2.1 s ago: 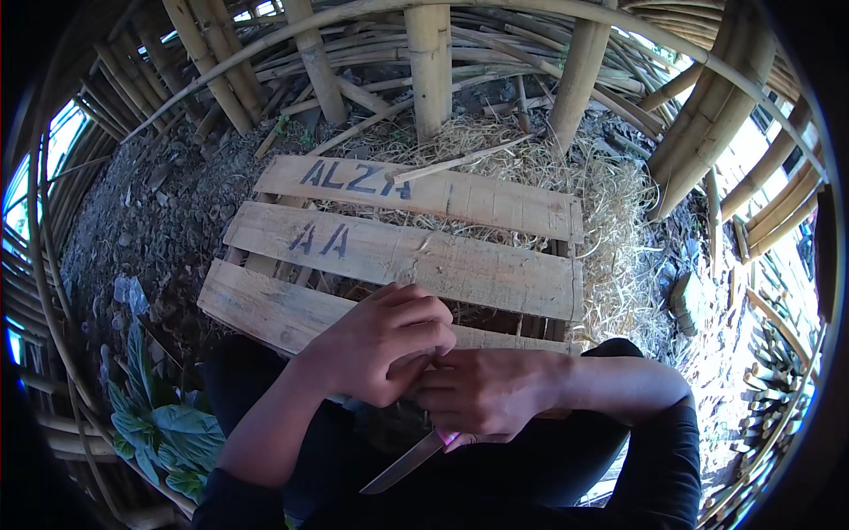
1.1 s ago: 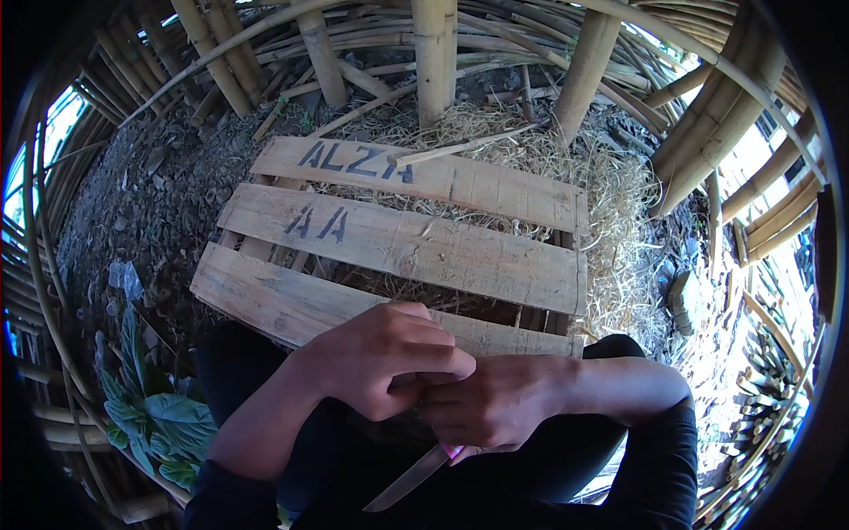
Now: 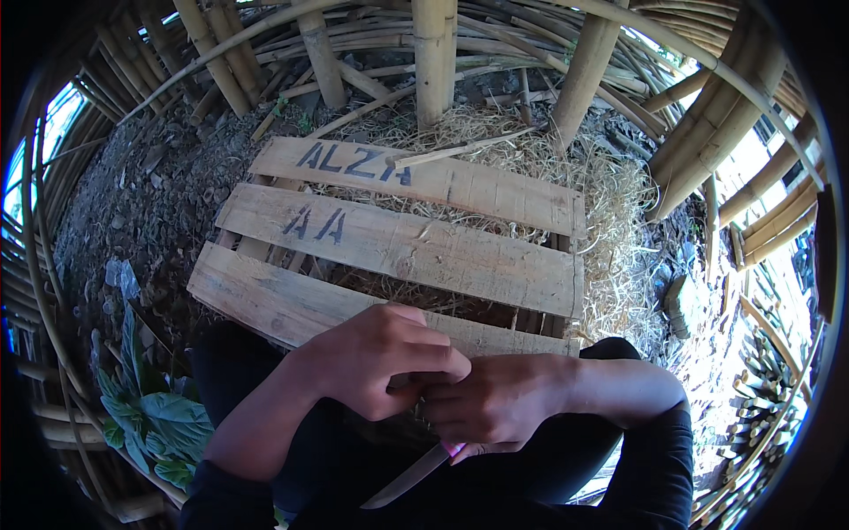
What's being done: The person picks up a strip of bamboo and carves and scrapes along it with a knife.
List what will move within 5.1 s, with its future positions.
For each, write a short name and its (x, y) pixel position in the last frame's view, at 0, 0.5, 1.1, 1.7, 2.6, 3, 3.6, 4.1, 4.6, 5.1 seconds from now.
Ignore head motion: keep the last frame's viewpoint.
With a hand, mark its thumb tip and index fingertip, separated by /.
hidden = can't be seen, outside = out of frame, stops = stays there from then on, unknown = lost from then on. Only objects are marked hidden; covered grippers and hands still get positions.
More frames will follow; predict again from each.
pink-handled knife: (431, 458) (435, 456) (435, 454) (432, 454) (430, 452) (430, 456) (432, 462) (431, 452) (433, 454) (460, 337)
left hand: (419, 389)/(459, 371) (419, 386)/(458, 364) (415, 387)/(451, 375) (415, 388)/(454, 378) (438, 365)/(449, 353) (454, 365)/(471, 344) (458, 373)/(467, 359) (449, 358)/(463, 359) (441, 371)/(468, 361) (454, 381)/(463, 329)
right hand: (454, 460)/(466, 431) (454, 456)/(466, 429) (457, 455)/(465, 430) (457, 454)/(466, 428) (458, 443)/(460, 412) (458, 452)/(469, 418) (458, 463)/(465, 430) (454, 454)/(461, 418) (456, 454)/(466, 426) (504, 346)/(506, 384)

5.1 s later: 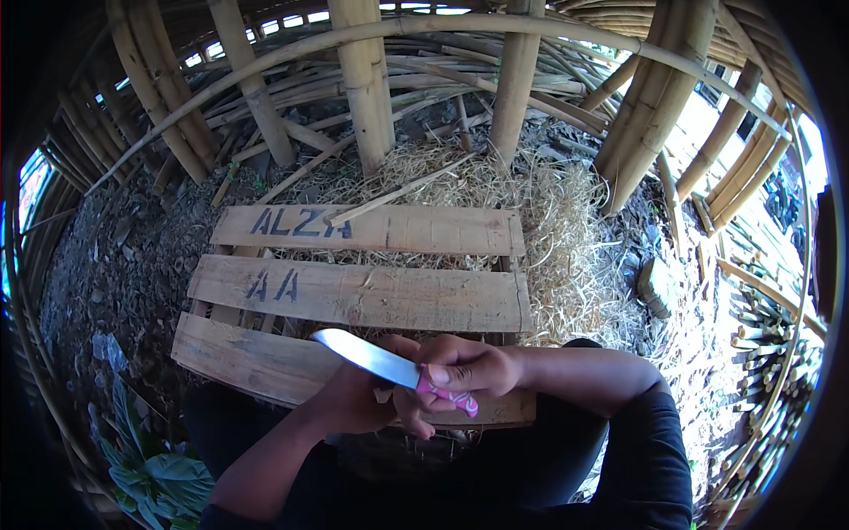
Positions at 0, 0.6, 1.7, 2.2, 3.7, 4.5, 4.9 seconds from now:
pink-handled knife: (401, 371) (389, 342) (394, 359) (390, 369) (452, 227) (471, 262) (513, 273)
long thin bamboo strip: (403, 189) (403, 189) (403, 189) (403, 189) (403, 189) (398, 194) (372, 215)
left hand: (420, 411)/(419, 362) (389, 399)/(392, 354) (392, 390)/(394, 351) (404, 385)/(410, 348) (318, 203)/(310, 204) (321, 238)/(320, 229) (239, 338)/(244, 312)
right hand: (437, 373)/(457, 406) (410, 330)/(431, 382) (416, 352)/(434, 395) (411, 352)/(439, 390) (460, 217)/(455, 263) (479, 268)/(486, 306) (516, 279)/(523, 326)

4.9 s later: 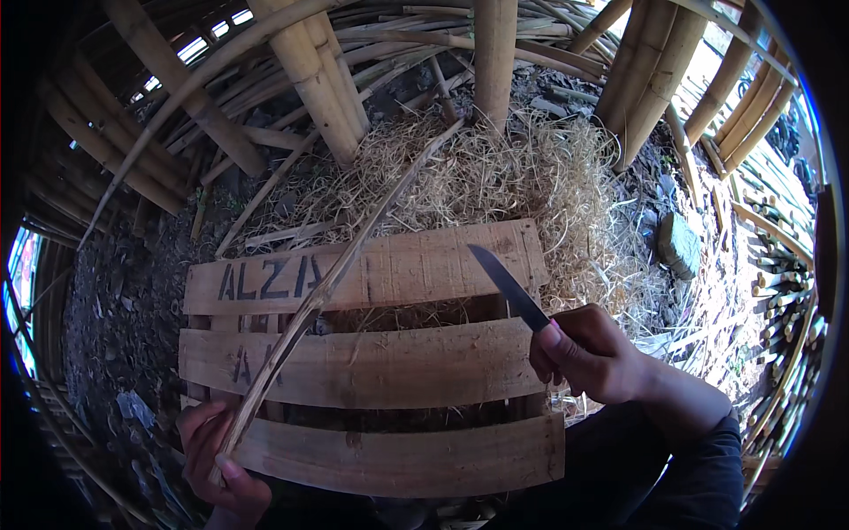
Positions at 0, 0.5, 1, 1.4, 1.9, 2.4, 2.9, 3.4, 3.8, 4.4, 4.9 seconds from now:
pink-handled knife: (533, 315) (593, 377) (577, 499) (500, 516) outside outside outside (372, 475) (329, 524) (328, 503) (319, 500)
long thin bamboo strip: (332, 278) (309, 383) (333, 462) (356, 456) outside outside outside outside (323, 509) (322, 472) (299, 485)
left hand: (230, 454)/(226, 414) (264, 517)/(252, 483) (299, 493)/(279, 464) (347, 482)/(353, 472) (359, 503)/(369, 490) (371, 507)/(375, 505) (335, 495)/(362, 503) (320, 491)/(340, 514) (321, 510)/outside (329, 522)/outside (311, 516)/outside
right hand: (538, 332)/(549, 377) (610, 389)/(594, 435) (584, 518)/(586, 525) outside/(535, 523) outside outside outside (387, 495)/(428, 475) (342, 524)/(387, 519) (344, 497)/(382, 503) (332, 503)/(371, 504)

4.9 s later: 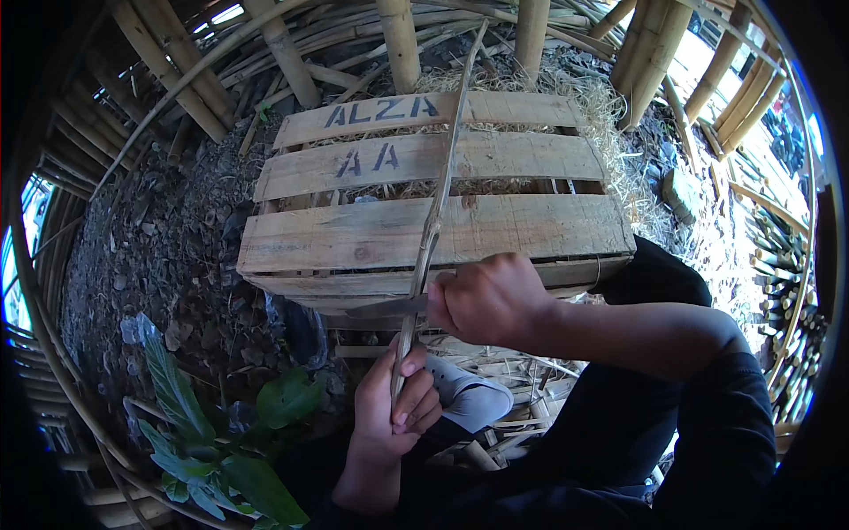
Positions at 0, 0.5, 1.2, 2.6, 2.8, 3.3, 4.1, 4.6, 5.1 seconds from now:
pink-handled knife: (411, 305) (420, 293) (454, 288) (414, 334) (400, 358) (397, 339) (408, 294) (419, 220) (404, 300)
long thin bamboo strip: (439, 201) (441, 213) (493, 201) (414, 220) (406, 215) (405, 231) (408, 232) (409, 232) (407, 223)
left hand: (392, 342)/(407, 371) (397, 332)/(415, 360) (453, 330)/(475, 354) (394, 365)/(419, 391) (394, 358)/(419, 382) (390, 386)/(416, 408) (394, 388)/(418, 412) (389, 391)/(416, 417) (394, 384)/(416, 406)
right hand: (432, 297)/(468, 309) (437, 284)/(482, 295) (474, 277)/(506, 277) (443, 339)/(463, 311) (427, 353)/(446, 323) (414, 355)/(431, 327) (430, 288)/(463, 281) (435, 254)/(462, 244) (424, 304)/(451, 293)

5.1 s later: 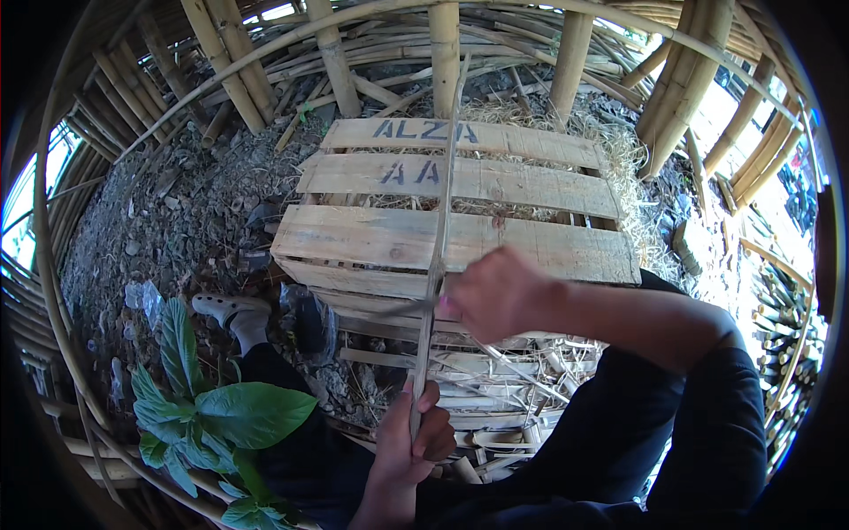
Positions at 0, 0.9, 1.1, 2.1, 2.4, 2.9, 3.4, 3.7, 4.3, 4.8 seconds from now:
pink-handled knife: (427, 306) (421, 348) (417, 367) (428, 318) (421, 344) (417, 363) (417, 360) (425, 329) (440, 307) (442, 301)
right hand: (446, 312)/(471, 307) (446, 351)/(466, 345) (439, 350)/(462, 336) (439, 336)/(461, 323) (443, 334)/(465, 319) (442, 358)/(465, 347) (441, 359)/(459, 343) (443, 310)/(471, 300) (454, 308)/(480, 302) (455, 304)/(479, 295)

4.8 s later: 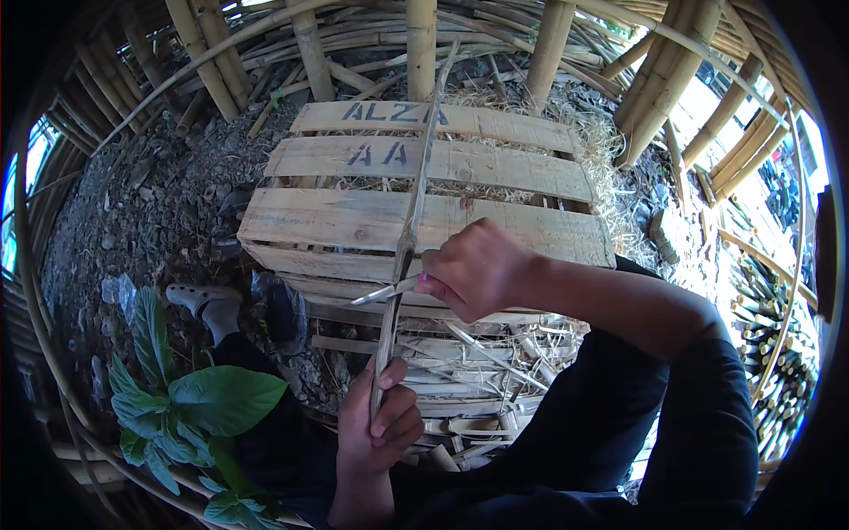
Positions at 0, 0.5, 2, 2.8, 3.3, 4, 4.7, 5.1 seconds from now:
pink-handled knife: (407, 284) (401, 284) (397, 304) (406, 264) (419, 222) (419, 238) (408, 250) (436, 177)
long thin bamboo strip: (413, 215) (414, 216) (415, 226) (415, 232) (413, 236) (420, 235) (418, 234) (433, 210)
left hand: (370, 365)/(383, 386) (372, 365)/(385, 387) (369, 370)/(382, 394) (370, 375)/(382, 396) (373, 376)/(385, 402) (374, 380)/(389, 409) (372, 379)/(384, 402) (365, 390)/(383, 404)
right hand: (421, 287)/(445, 278) (414, 290)/(439, 278) (417, 309)/(438, 293) (418, 289)/(443, 274) (429, 235)/(459, 226) (432, 246)/(464, 244) (422, 247)/(455, 243) (448, 190)/(471, 194)

